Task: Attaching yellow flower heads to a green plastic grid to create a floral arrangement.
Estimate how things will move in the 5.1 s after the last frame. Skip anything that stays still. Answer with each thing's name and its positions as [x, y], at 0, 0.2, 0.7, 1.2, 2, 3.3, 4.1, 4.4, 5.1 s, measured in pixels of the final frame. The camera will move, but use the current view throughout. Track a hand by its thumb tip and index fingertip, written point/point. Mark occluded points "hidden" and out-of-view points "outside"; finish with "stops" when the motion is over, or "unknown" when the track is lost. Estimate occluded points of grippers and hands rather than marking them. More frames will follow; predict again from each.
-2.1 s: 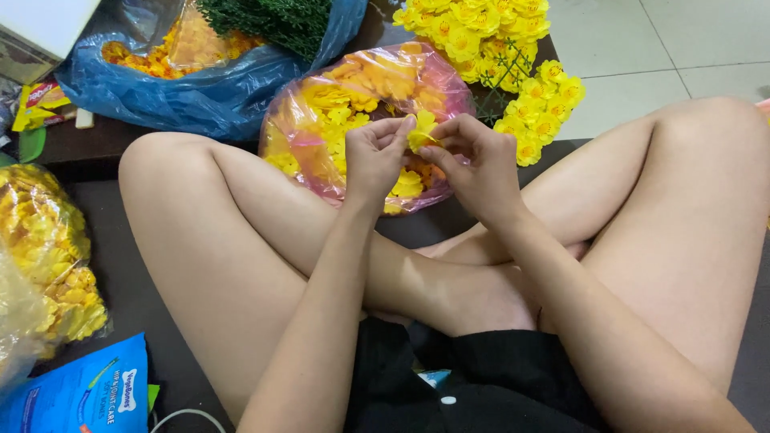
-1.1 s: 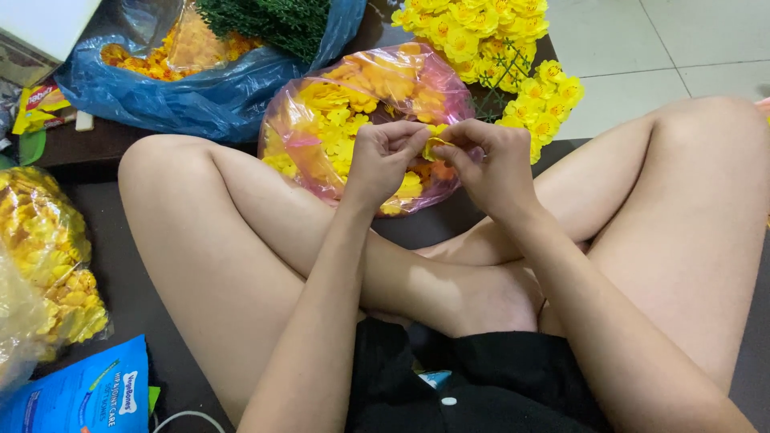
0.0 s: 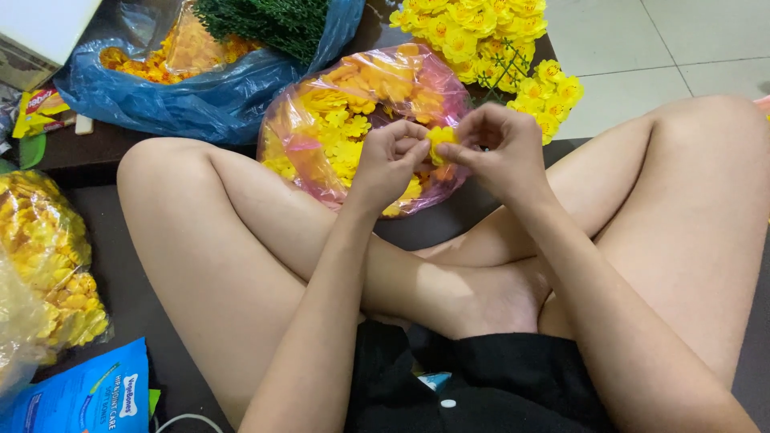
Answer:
yellow layered flower head: [442, 144] [443, 135] [515, 124] [571, 117] [519, 131] [507, 143] [505, 143] [502, 143] [496, 145]
green plastic grid with yellow flowers: [534, 100] [534, 100] [534, 100] [536, 113] [517, 114] stops
left hand: [427, 140]/[435, 133] [425, 139]/[426, 118] [467, 180]/[464, 168] [497, 163]/[480, 163] [501, 139]/[504, 132] [493, 150]/[498, 135] [492, 150]/[492, 135] [496, 152]/[492, 138] [490, 150]/[490, 140]
right hand: [438, 152]/[456, 134] [440, 145]/[455, 124] [508, 128]/[516, 119] [573, 103]/[571, 112] [515, 138]/[529, 133] [506, 145]/[515, 141] [507, 149]/[515, 143] [508, 145]/[515, 141] [499, 147]/[512, 139]

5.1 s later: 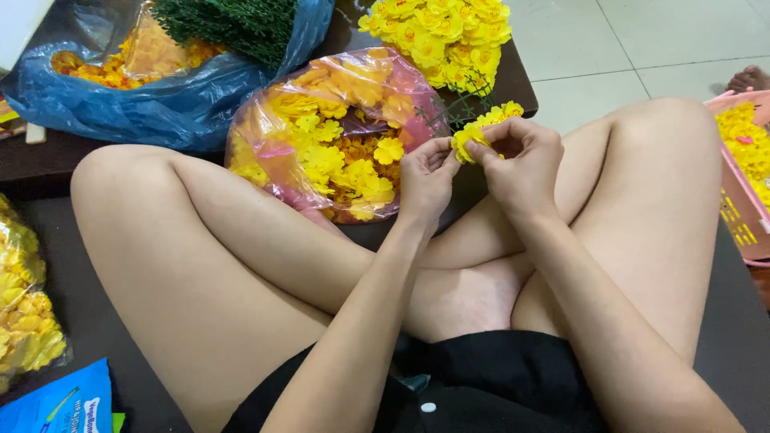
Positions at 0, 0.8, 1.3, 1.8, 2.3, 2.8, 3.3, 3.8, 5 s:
yellow layered flower head: [468, 144] [447, 185] [453, 177] hidden hidden hidden hidden hidden hidden
green plastic grid with yellow flowers: [487, 118] [488, 136] [494, 139] stops
left hand: [463, 149]/[463, 140] [385, 141]/[387, 135] [388, 141]/[387, 143] [397, 141]/[397, 134] [375, 123]/[373, 115] [361, 131]/[352, 123] [342, 115]/[336, 127] [344, 136]/[324, 118] [363, 124]/[367, 123]
right hand: [471, 147]/[483, 139] [457, 175]/[452, 172] [425, 174]/[419, 169] [427, 136]/[420, 129] [418, 145]/[406, 133] [382, 140]/[374, 116] [391, 148]/[395, 136] [397, 158]/[396, 147] [392, 132]/[397, 131]

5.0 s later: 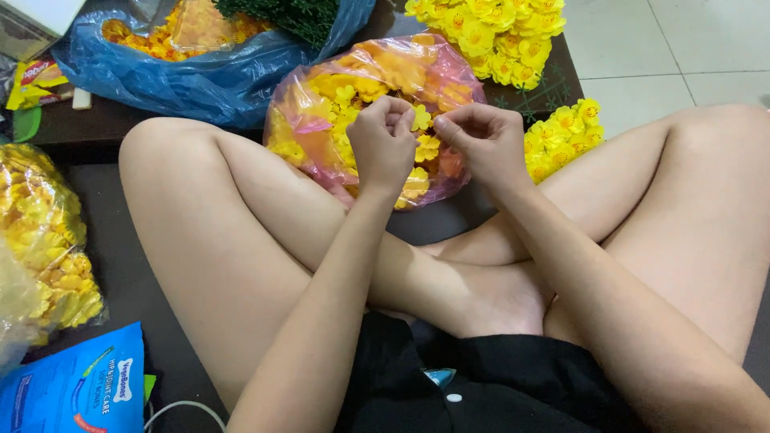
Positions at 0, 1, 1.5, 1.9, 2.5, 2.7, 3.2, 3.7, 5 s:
yellow flower head with orange center: hidden hidden hidden hidden hidden [471, 109] [469, 107] [454, 111] [462, 114]
left hand: [407, 112]/[411, 111] [425, 113]/[435, 115] [429, 114]/[435, 116] [430, 119]/[439, 114] [410, 118]/[397, 105] [403, 141]/[403, 124] [419, 133]/[416, 132] [431, 119]/[426, 122] [436, 115]/[432, 125]
right hand: [436, 122]/[440, 121] [437, 120]/[443, 127] [437, 120]/[445, 126] [436, 120]/[451, 115] [445, 111]/[446, 106] [458, 103]/[459, 102] [457, 101]/[459, 99] [430, 137]/[443, 101] [444, 120]/[453, 108]

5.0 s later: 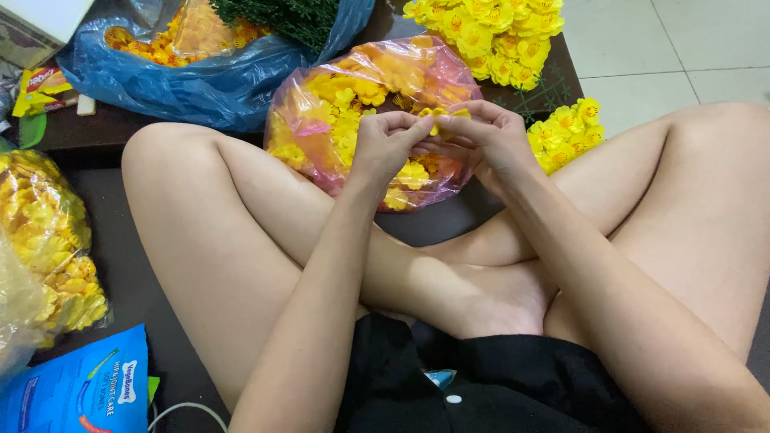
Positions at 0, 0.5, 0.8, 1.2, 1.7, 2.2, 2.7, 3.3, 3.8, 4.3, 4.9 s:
yellow flower head with orange center: [458, 114] [477, 109] [447, 113] [448, 115] [462, 110] [461, 111] [469, 102] [454, 106] [428, 116] [427, 116] [437, 117]
yellow fabric petal layer: [427, 119] [410, 113] [417, 114] [418, 114] [426, 112] [427, 114] [414, 115] [408, 109] [421, 113] [424, 116] [435, 117]
left hand: [433, 116]/[429, 126] [400, 122]/[394, 122] [421, 128]/[412, 123] [430, 128]/[417, 121] [423, 128]/[399, 115] [414, 125]/[404, 110] [416, 126]/[389, 113] [401, 102]/[395, 102] [408, 108]/[407, 102] [415, 109]/[419, 103] [415, 103]/[421, 88]
right hand: [440, 121]/[450, 108] [457, 116]/[474, 95] [421, 137]/[430, 100] [418, 125]/[429, 102] [438, 126]/[454, 100] [433, 130]/[453, 102] [433, 115]/[460, 92] [445, 104]/[441, 97] [422, 133]/[427, 123] [425, 127]/[431, 117] [429, 118]/[438, 104]

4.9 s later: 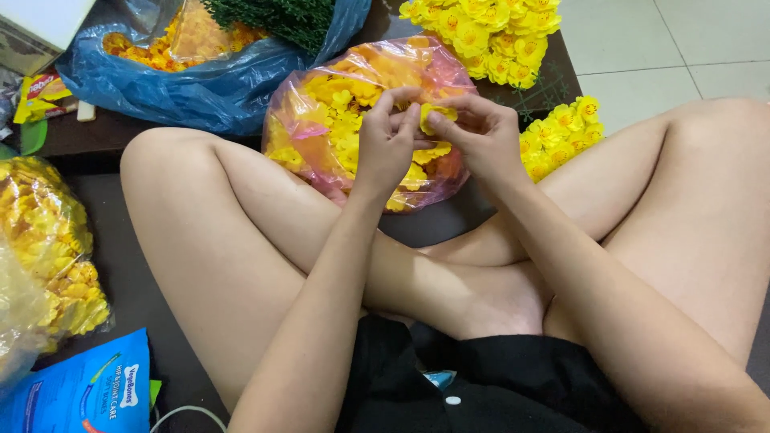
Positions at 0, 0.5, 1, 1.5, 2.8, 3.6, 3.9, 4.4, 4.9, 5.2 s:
yellow flower head with orange center: [434, 118] [475, 95] [454, 107] [459, 108] [474, 104] [423, 124] [425, 119] [432, 118] [436, 114] [440, 113]
left hand: [412, 104]/[418, 89] [441, 150]/[444, 138] [428, 130]/[406, 108] [444, 136]/[424, 120] [406, 116]/[386, 113] [416, 110]/[412, 112] [411, 100]/[413, 104] [419, 103]/[425, 106] [426, 107]/[429, 107] [420, 106]/[432, 109]
right hand: [427, 119]/[436, 105] [471, 96]/[474, 85] [433, 121]/[453, 93] [441, 122]/[461, 99] [447, 123]/[473, 93] [423, 133]/[429, 115] [427, 133]/[433, 119] [433, 126]/[438, 112] [434, 120]/[443, 115] [436, 122]/[455, 91]

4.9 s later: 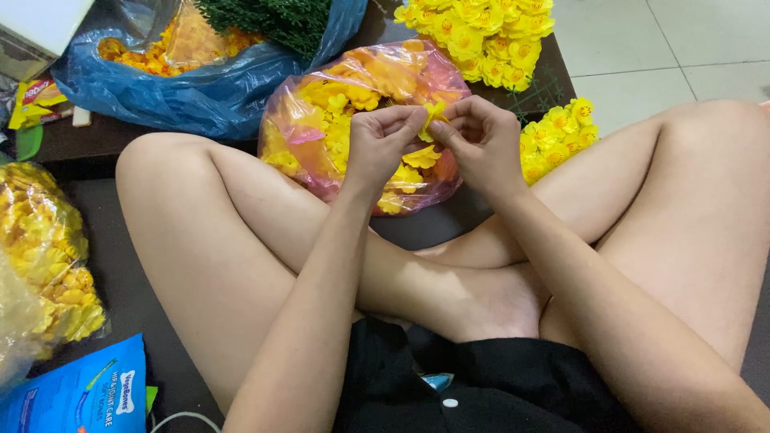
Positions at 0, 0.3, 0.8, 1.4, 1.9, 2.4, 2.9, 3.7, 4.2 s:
green plastic grid with yellow flowers: [547, 132] [547, 132] [547, 132] [560, 142] [556, 125] [536, 106] [530, 108] [540, 107] [545, 101]
yellow flower head with orange center: [433, 118] [436, 117] [571, 114] [581, 120] [574, 117] [514, 146] [509, 149] stops
left hand: [423, 110]/[426, 110] [417, 109]/[429, 112] [483, 175]/[477, 188] [519, 179]/[499, 173] [515, 152]/[478, 151] [491, 147]/[484, 137] [494, 153]/[486, 141] stops
right hand: [431, 123]/[440, 118] [432, 125]/[451, 94] [576, 107]/[580, 104] [587, 112]/[585, 115] [578, 111]/[576, 111] [510, 151]/[515, 133] [508, 148]/[514, 149] [496, 150]/[509, 150] [499, 153]/[516, 151]

